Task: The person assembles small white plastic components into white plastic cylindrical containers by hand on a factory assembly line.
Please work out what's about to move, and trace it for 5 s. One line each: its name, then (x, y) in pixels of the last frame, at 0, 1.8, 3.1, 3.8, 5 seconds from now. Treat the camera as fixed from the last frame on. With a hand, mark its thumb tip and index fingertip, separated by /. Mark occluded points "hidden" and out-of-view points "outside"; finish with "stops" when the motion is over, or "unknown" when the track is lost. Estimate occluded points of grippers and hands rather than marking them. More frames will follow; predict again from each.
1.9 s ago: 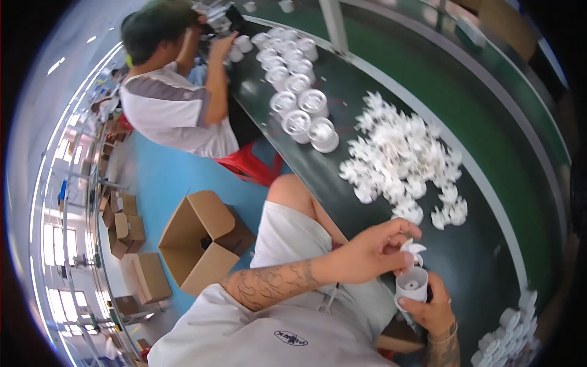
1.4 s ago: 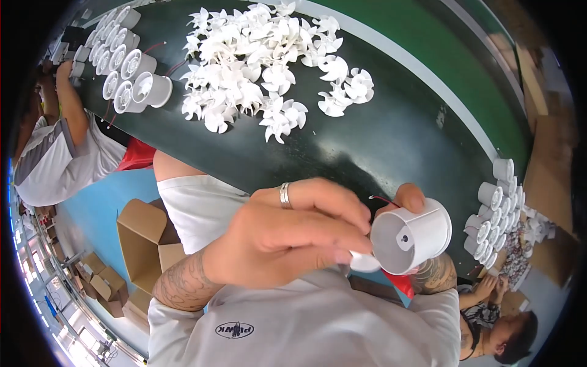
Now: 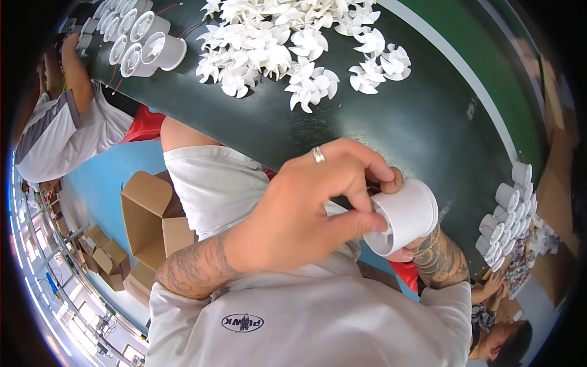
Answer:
white cylindrical fan housing: (402, 217) (125, 54) (107, 66) stops
white cylindrical fan housing: (164, 50) (164, 50) (160, 76) (160, 42) (160, 42)
white cylindrical fan housing: hidden (486, 229) (460, 218) (462, 222) (352, 262)
white plastic fan blade: hidden hidden hidden (327, 87) (343, 274)
left hand: (372, 229)/(359, 213) (128, 84)/(120, 76) (171, 80)/(155, 76) (308, 118)/(318, 100) (327, 273)/(349, 265)
right hand: (409, 229)/(379, 191) (478, 233)/(489, 233) (467, 223)/(466, 203) (463, 225)/(466, 205) (341, 276)/(348, 231)

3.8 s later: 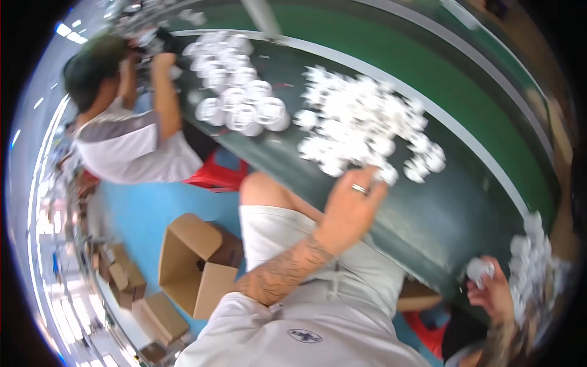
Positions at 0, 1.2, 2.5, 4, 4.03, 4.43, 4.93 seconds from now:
white cylindrical fan housing: (481, 271) (404, 294) (400, 295) (360, 287) (359, 288) (361, 286) (354, 290)
white plastic fan blade: (385, 174) (398, 299) (395, 299) hidden hidden hidden hidden
left hand: (370, 196)/(379, 183) (387, 299)/(403, 291) (389, 307)/(384, 285) (357, 286)/(365, 282) (354, 286)/(365, 283) (347, 283)/(346, 286) (338, 290)/(349, 281)
right hand: (482, 273)/(483, 256) (389, 312)/(401, 270) (393, 325)/(390, 285) (372, 293)/(358, 273) (371, 295)/(355, 276) (371, 294)/(356, 275) (372, 303)/(342, 297)

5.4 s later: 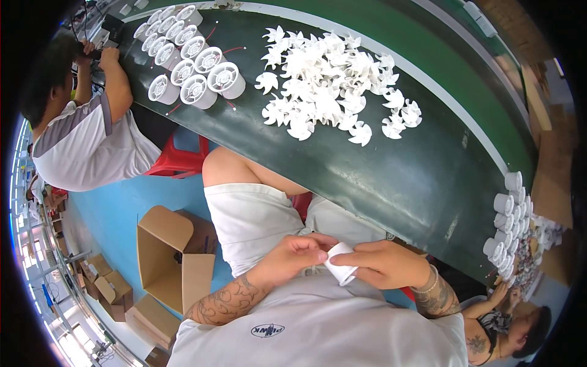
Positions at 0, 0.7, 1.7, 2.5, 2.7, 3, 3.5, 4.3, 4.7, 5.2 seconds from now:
white cylindrical fan housing: (342, 263) (344, 271) (216, 93) stops
white cylindrical fan housing: hidden hidden (494, 247) (473, 245) (467, 243) (474, 240) (438, 265) (431, 265) (423, 268) (411, 279)
white plastic fan blade: hidden hidden hidden (402, 149) (406, 174) (428, 213) (426, 273) (414, 282) (405, 285) hidden
left hand: (325, 251)/(337, 252) (325, 256)/(336, 250) (205, 125)/(188, 113) (398, 157)/(409, 140) (406, 186)/(414, 167) (430, 216)/(429, 210) (411, 269)/(429, 262) (400, 285)/(408, 272) (395, 289)/(394, 276) (387, 294)/(379, 272)
right hand: (359, 271)/(333, 262) (354, 273)/(333, 258) (482, 252)/(495, 252) (468, 247)/(461, 233) (459, 248)/(454, 229) (460, 250)/(460, 222) (432, 254)/(414, 249) (417, 294)/(406, 267) (423, 262)/(395, 248) (419, 289)/(386, 267)

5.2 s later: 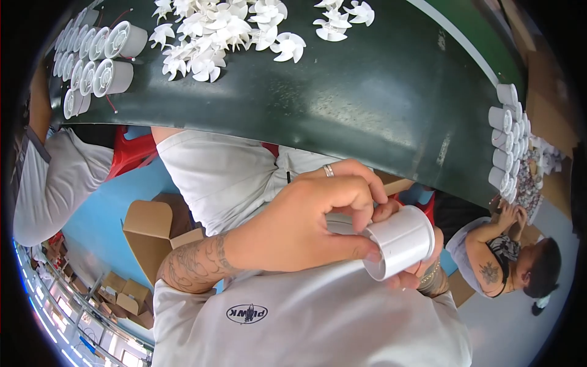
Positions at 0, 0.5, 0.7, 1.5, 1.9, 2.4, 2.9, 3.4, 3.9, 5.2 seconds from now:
white cylindrical fan housing: (398, 242) (372, 269) (355, 270) (93, 103) (95, 98) stops
white cylindrical fan housing: hidden hidden hidden (492, 173) (493, 178) (453, 150) (438, 141) (438, 139) (439, 142) (377, 268)
white plastic fan blade: hidden hidden hidden hidden hidden outside (366, 62) (369, 98) (375, 112) (354, 281)
left hand: (370, 258)/(352, 232) (351, 274)/(371, 247) (319, 264)/(354, 245) (110, 104)/(80, 110) (294, 75)/(303, 37) (360, 36)/(371, 17) (378, 80)/(381, 58) (371, 104)/(370, 87) (369, 117)/(373, 108) (345, 280)/(342, 271)
right hand: (415, 240)/(366, 216) (406, 264)/(369, 249) (377, 247)/(339, 240) (486, 173)/(497, 174) (491, 176)/(496, 179) (453, 154)/(462, 145) (449, 145)/(437, 127) (443, 142)/(431, 124) (440, 148)/(432, 128) (386, 252)/(351, 239)

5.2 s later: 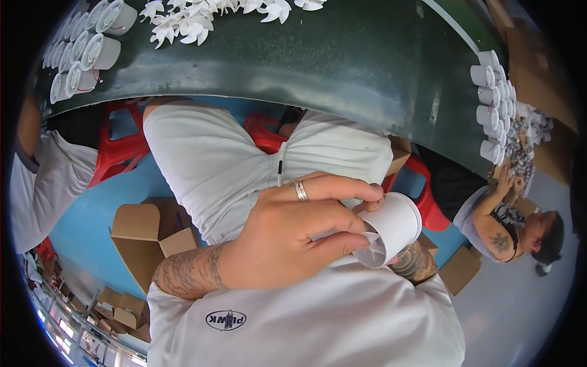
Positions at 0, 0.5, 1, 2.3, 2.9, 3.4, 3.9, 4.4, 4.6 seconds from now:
white cylindrical fan housing: (389, 229) (378, 224) (349, 210) (80, 72) hidden hidden hidden hidden hidden
white cylindrical fan housing: hidden hidden hidden hidden (483, 116) (477, 116) (446, 117) (460, 124) (460, 125)
bunch of white fan housings: hidden hidden hidden hidden (493, 102) (484, 102) (460, 91) (457, 81) (463, 81)
left hand: (357, 244)/(353, 232) (348, 237)/(344, 212) (329, 240)/(350, 198) (90, 71)/(55, 88) (459, 79)/(487, 48) (493, 99)/(494, 82) (474, 92)/(481, 79) (465, 71)/(473, 53) (464, 92)/(480, 70)
right hand: (394, 215)/(354, 206) (371, 227)/(342, 212) (362, 206)/(332, 186) (416, 127)/(417, 115) (485, 147)/(503, 152) (479, 131)/(493, 131) (457, 111)/(472, 104) (445, 123)/(472, 111) (482, 128)/(501, 122)

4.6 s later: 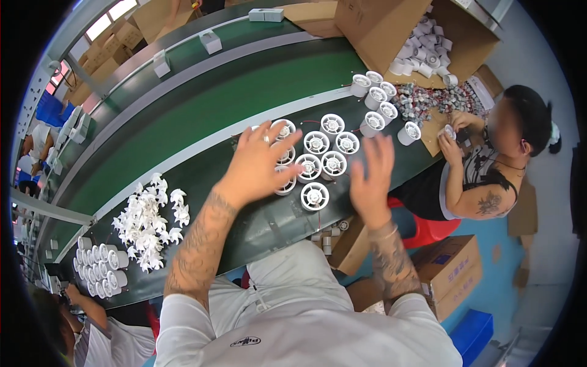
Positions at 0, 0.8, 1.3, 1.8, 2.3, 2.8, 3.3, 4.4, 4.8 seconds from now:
white cylindrical fan housing: (315, 196) (315, 196) (315, 196) (313, 212) (309, 212) (297, 216) (235, 318) (243, 324) (242, 329)
white plastic fan blade: hidden (175, 233) (175, 233) (179, 234) (196, 246) (199, 248) (233, 327) (235, 333) (241, 337)
bunch of white fan housings: (376, 97) (367, 104) (343, 113) (347, 109) stops
left hand: (299, 171)/(298, 136) (266, 247)/(262, 233) (249, 245)/(244, 234) (197, 241)/(183, 232) (205, 247)/(197, 232) (206, 247)/(203, 239) (249, 323)/(248, 321) (258, 334)/(240, 329) (258, 336)/(244, 320)
right hand: (353, 162)/(362, 136) (351, 100)/(357, 84) (341, 109)/(341, 90) (327, 217)/(326, 195) (319, 208)/(320, 190) (305, 214)/(300, 203) (271, 297)/(253, 314) (291, 310)/(267, 314) (284, 309)/(268, 331)

